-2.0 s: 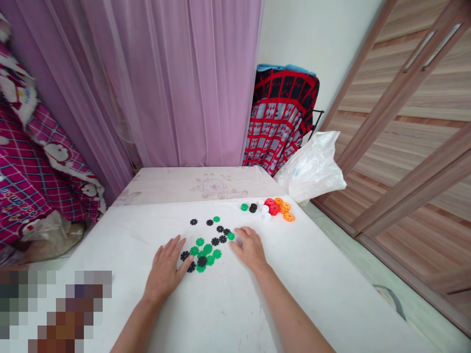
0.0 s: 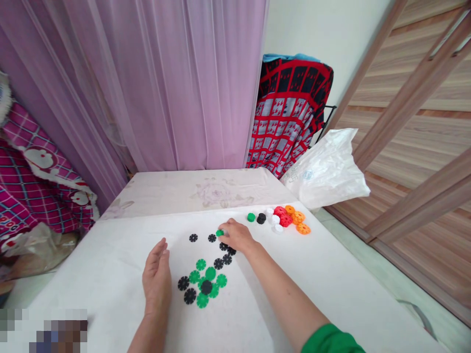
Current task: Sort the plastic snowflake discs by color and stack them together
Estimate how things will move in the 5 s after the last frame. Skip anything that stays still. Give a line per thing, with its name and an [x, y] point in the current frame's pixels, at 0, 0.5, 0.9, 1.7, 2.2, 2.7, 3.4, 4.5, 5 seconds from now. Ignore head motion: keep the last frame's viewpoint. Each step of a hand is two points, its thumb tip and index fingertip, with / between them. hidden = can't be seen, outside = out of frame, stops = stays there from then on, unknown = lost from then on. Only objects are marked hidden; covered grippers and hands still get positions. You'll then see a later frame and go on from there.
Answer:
green snowflake disc: [219, 233] [251, 213] [252, 216] [250, 217] hidden hidden hidden hidden hidden
green snowflake disc: [222, 280] [222, 280] [222, 280] [222, 280] [253, 215] [251, 216] [251, 216] hidden hidden
green snowflake disc: [210, 274] [210, 274] [210, 274] [210, 274] [210, 274] [210, 274] [211, 274] [256, 212] [250, 216]
right hand: [221, 237]/[218, 231] [251, 216]/[251, 213] [252, 216]/[252, 212] [226, 286]/[219, 279] [254, 217]/[255, 214] [254, 215]/[253, 212] [214, 280]/[209, 271] [257, 213]/[258, 210] [253, 218]/[253, 214]

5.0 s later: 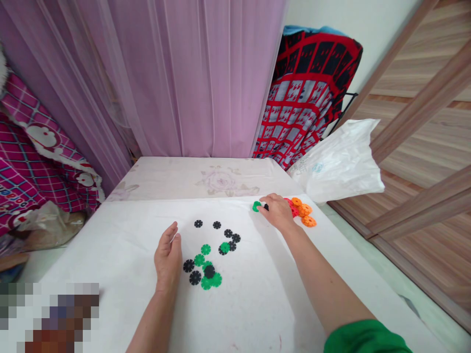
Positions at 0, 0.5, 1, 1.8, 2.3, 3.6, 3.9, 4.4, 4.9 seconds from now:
green snowflake disc: [224, 247] [225, 247] [216, 251] [259, 203] [256, 206] [256, 206] hidden hidden hidden
green snowflake disc: [207, 265] [207, 265] [207, 265] [207, 265] [207, 265] [210, 265] [256, 205] stops
right hand: [258, 207]/[258, 204] [229, 253]/[224, 246] [221, 255]/[217, 247] [260, 205]/[262, 202] [233, 240]/[230, 241] [214, 267]/[213, 262] [255, 210]/[256, 207] [258, 205]/[260, 201] [219, 244]/[214, 242]

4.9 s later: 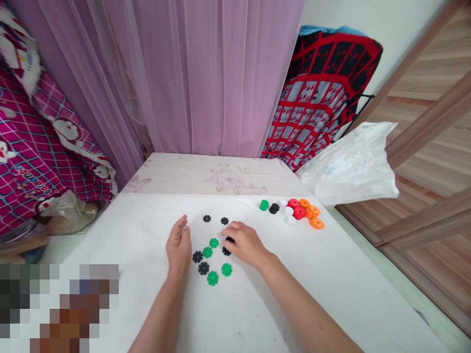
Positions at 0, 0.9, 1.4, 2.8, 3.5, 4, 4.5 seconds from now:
green snowflake disc: [213, 243] [266, 202] [263, 208] hidden hidden hidden hidden
green snowflake disc: [208, 252] [208, 252] [208, 252] [266, 201] [265, 203] [265, 203] hidden
green snowflake disc: [227, 270] [227, 270] [227, 270] [227, 270] [227, 270] [251, 232] [266, 201]
right hand: [226, 239]/[221, 236] [267, 202]/[269, 200] [258, 210]/[254, 210] [267, 202]/[268, 199] [229, 278]/[225, 267] [251, 236]/[250, 232] [266, 202]/[267, 198]

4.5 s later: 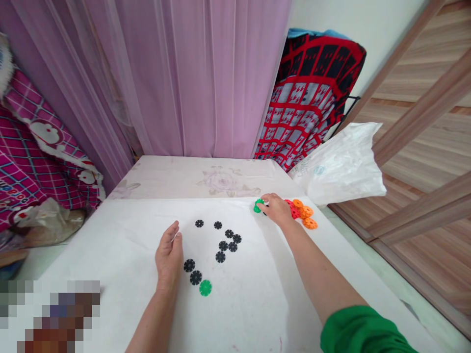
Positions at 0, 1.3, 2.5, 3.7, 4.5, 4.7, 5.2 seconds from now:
green snowflake disc: [205, 287] [259, 204] stops
black snowflake disc: [237, 238] [237, 238] [236, 240] [252, 232] [269, 207] stops
black snowflake disc: [189, 266] [189, 266] [201, 263] [209, 247] stops
black snowflake disc: [195, 277] [195, 277] [198, 277] [209, 259] stops
left hand: [179, 233]/[177, 223] [179, 233]/[178, 223] [214, 275]/[208, 241] [206, 239]/[205, 229] [205, 240]/[205, 228] [204, 239]/[204, 228] [200, 238]/[200, 227]
right hand: [260, 204]/[261, 199] [259, 209]/[260, 207] [239, 245]/[236, 235] [252, 233]/[254, 229] [270, 208]/[271, 203] [272, 220]/[267, 217] [231, 238]/[231, 232]

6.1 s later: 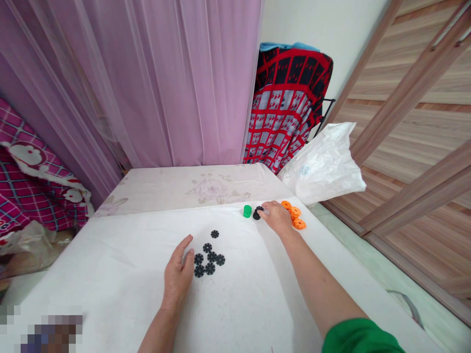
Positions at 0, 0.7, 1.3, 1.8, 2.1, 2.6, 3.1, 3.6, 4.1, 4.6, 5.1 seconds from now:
black snowflake disc: [215, 233] [215, 233] [215, 233] [231, 233] [259, 210] [257, 211] [257, 211] hidden hidden hidden hidden
black snowflake disc: [220, 260] [220, 260] [220, 260] [220, 260] [220, 260] [220, 260] [221, 260] [257, 213] stops
black snowflake disc: [208, 248] [208, 248] [208, 248] [208, 248] [208, 248] [208, 248] [208, 248] [208, 248] [208, 248] [208, 248] [218, 240]
right hand: [260, 210]/[262, 208] [258, 212]/[257, 207] [222, 233]/[219, 228] [233, 235]/[232, 231] [260, 213]/[261, 209] [261, 215]/[258, 212] [223, 266]/[220, 259] [256, 220]/[256, 217] [260, 210]/[261, 207] [222, 248]/[217, 245] [219, 243]/[220, 240]

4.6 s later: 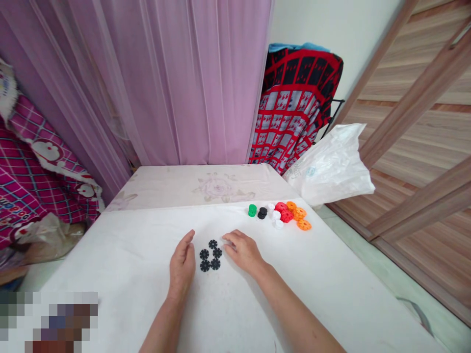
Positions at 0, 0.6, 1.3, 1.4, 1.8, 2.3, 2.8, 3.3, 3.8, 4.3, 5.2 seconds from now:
black snowflake disc: [213, 244] [223, 237] [264, 208] [263, 210] [263, 210] [263, 210] [263, 210] hidden hidden hidden hidden
black snowflake disc: [217, 253] [217, 253] [217, 253] [217, 253] [217, 253] [219, 253] [257, 219] [264, 210] [263, 210] [263, 210] hidden
black snowflake disc: [216, 264] [216, 264] [216, 264] [216, 264] [216, 264] [216, 264] [216, 264] [216, 264] [216, 264] [233, 244] [263, 209]
left hand: [191, 243]/[193, 233] [193, 243]/[193, 232] [195, 244]/[193, 233] [195, 244]/[193, 233] [193, 244]/[194, 233] [194, 244]/[194, 233] [195, 244]/[194, 233] [195, 244]/[193, 233] [192, 244]/[194, 233] [189, 243]/[190, 232] [177, 242]/[177, 231]
right hand: [227, 245]/[222, 242] [224, 240]/[224, 237] [264, 209]/[265, 208] [265, 210]/[266, 208] [241, 248]/[236, 246] [223, 258]/[219, 251] [256, 223]/[257, 220] [265, 209]/[267, 209] [222, 271]/[221, 257] [236, 247]/[235, 243] [251, 225]/[249, 227]

